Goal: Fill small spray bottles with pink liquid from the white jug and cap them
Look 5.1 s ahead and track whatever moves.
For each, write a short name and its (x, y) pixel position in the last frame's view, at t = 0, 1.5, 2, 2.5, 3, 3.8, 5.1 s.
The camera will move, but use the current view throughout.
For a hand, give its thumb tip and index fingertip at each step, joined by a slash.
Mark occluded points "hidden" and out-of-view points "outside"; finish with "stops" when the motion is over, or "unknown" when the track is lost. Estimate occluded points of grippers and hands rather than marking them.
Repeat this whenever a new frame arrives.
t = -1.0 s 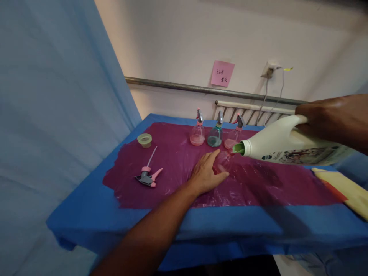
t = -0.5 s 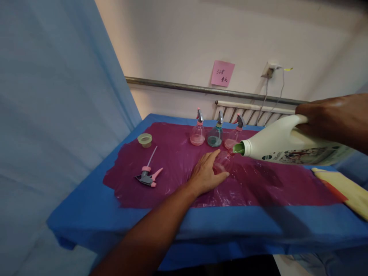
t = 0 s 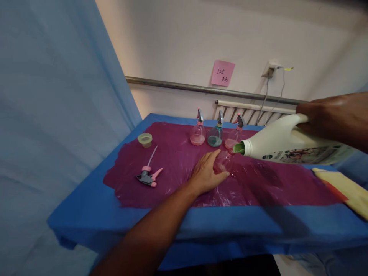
white detergent jug: (293, 143) (294, 141) (295, 141) (294, 140) (290, 145) (276, 148) (284, 143)
clear pink spray bottle body: (223, 163) (222, 163) (223, 163) (222, 162) (221, 161) (215, 161) (220, 165)
left hand: (227, 174)/(221, 150) (227, 174)/(221, 150) (227, 174)/(221, 150) (227, 174)/(221, 150) (226, 173)/(219, 149) (219, 168)/(211, 147) (223, 176)/(216, 152)
right hand: (301, 121)/(312, 124) (303, 119)/(312, 122) (303, 120)/(312, 122) (302, 119)/(312, 121) (296, 128)/(303, 128) (283, 143)/(283, 148) (147, 179)/(147, 180)

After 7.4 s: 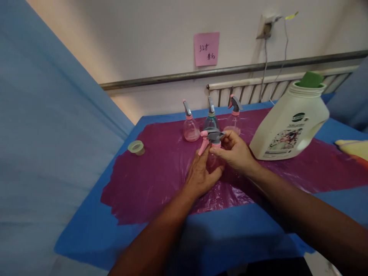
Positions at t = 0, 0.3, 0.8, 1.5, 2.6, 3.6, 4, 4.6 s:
clear pink spray bottle body: (214, 161) (215, 159) (216, 160) (215, 160) (212, 152) stops
pink and grey spray trigger head with tube: (213, 136) (214, 136) (213, 135) (212, 138) (210, 129) stops
left hand: (222, 167)/(213, 140) (221, 167)/(212, 138) (221, 168)/(209, 139) (222, 168)/(209, 142) (213, 160)/(205, 142) (203, 164)/(194, 137) stops
right hand: (209, 151)/(217, 139) (218, 144)/(217, 122) (214, 147)/(212, 133) (216, 148)/(214, 130) (214, 142)/(213, 129) (230, 158)/(224, 130) (232, 157)/(228, 128) (226, 157)/(224, 129)

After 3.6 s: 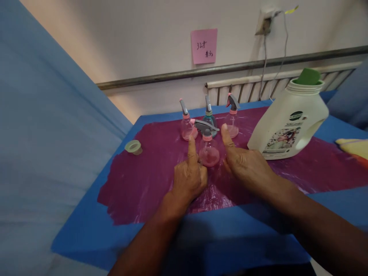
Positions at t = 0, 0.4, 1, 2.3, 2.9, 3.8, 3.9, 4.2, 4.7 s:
left hand: (199, 165)/(190, 137) (198, 164)/(187, 135) (197, 164)/(188, 136) (177, 153)/(173, 144) (165, 208)/(160, 224) (167, 201)/(172, 206) stops
right hand: (227, 158)/(220, 130) (229, 157)/(224, 127) (222, 158)/(220, 129) (230, 162)/(231, 163) (270, 180)/(279, 193) (272, 180)/(283, 193) (273, 180)/(283, 193) (272, 179)/(281, 192) (271, 177)/(281, 189)

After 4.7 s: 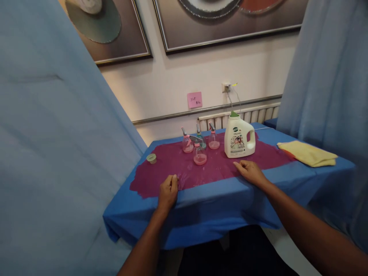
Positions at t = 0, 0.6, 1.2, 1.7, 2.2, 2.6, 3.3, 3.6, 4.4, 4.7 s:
left hand: (176, 176)/(178, 184) (175, 179)/(178, 178) (176, 181)/(180, 179) (175, 180)/(178, 177) (175, 180)/(177, 176) (178, 177)/(178, 176) (197, 155)/(194, 164) (197, 150)/(193, 161) (202, 157)/(203, 156) (200, 156)/(204, 155)
right hand: (233, 162)/(243, 171) (235, 162)/(243, 171) (235, 162)/(244, 171) (235, 161)/(244, 171) (235, 161)/(244, 171) (241, 157)/(240, 162) (198, 162)/(203, 162) (198, 158)/(205, 162) (201, 156)/(206, 160) (202, 155)/(203, 157)

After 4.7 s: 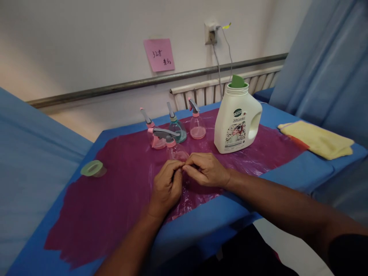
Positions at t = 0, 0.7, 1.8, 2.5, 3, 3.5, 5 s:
clear pink spray bottle body: (177, 154) (177, 154) (177, 154) (181, 165) (182, 167) (187, 171) (186, 172)
pink and grey spray trigger head with tube: (166, 135) (166, 135) (166, 135) (166, 135) (166, 135) (172, 149) (167, 151)
left hand: (179, 169)/(186, 166) (183, 171)/(183, 164) (171, 167)/(179, 159) (168, 167)/(161, 157) (181, 173)/(169, 155) (185, 179)/(175, 156) (185, 178)/(176, 155)
right hand: (184, 170)/(186, 172) (183, 177)/(178, 172) (200, 140)/(179, 160) (200, 139)/(191, 150) (199, 141)/(189, 153) (194, 157)/(192, 151) (174, 161)/(176, 144)

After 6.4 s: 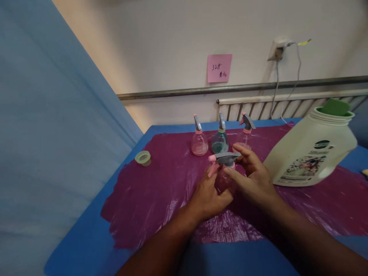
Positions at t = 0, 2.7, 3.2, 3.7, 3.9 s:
white detergent jug: (312, 151) (312, 151) (298, 150) (323, 148) (347, 136)
pink and grey spray trigger head with tube: (225, 159) (129, 204) stops
left hand: (233, 189)/(232, 165) (233, 195)/(220, 162) (230, 189)/(218, 161) (230, 188)/(217, 161) (232, 187)/(219, 159)
right hand: (225, 169)/(233, 145) (250, 194)/(246, 178) (318, 148)/(324, 138) (351, 138)/(346, 140) outside

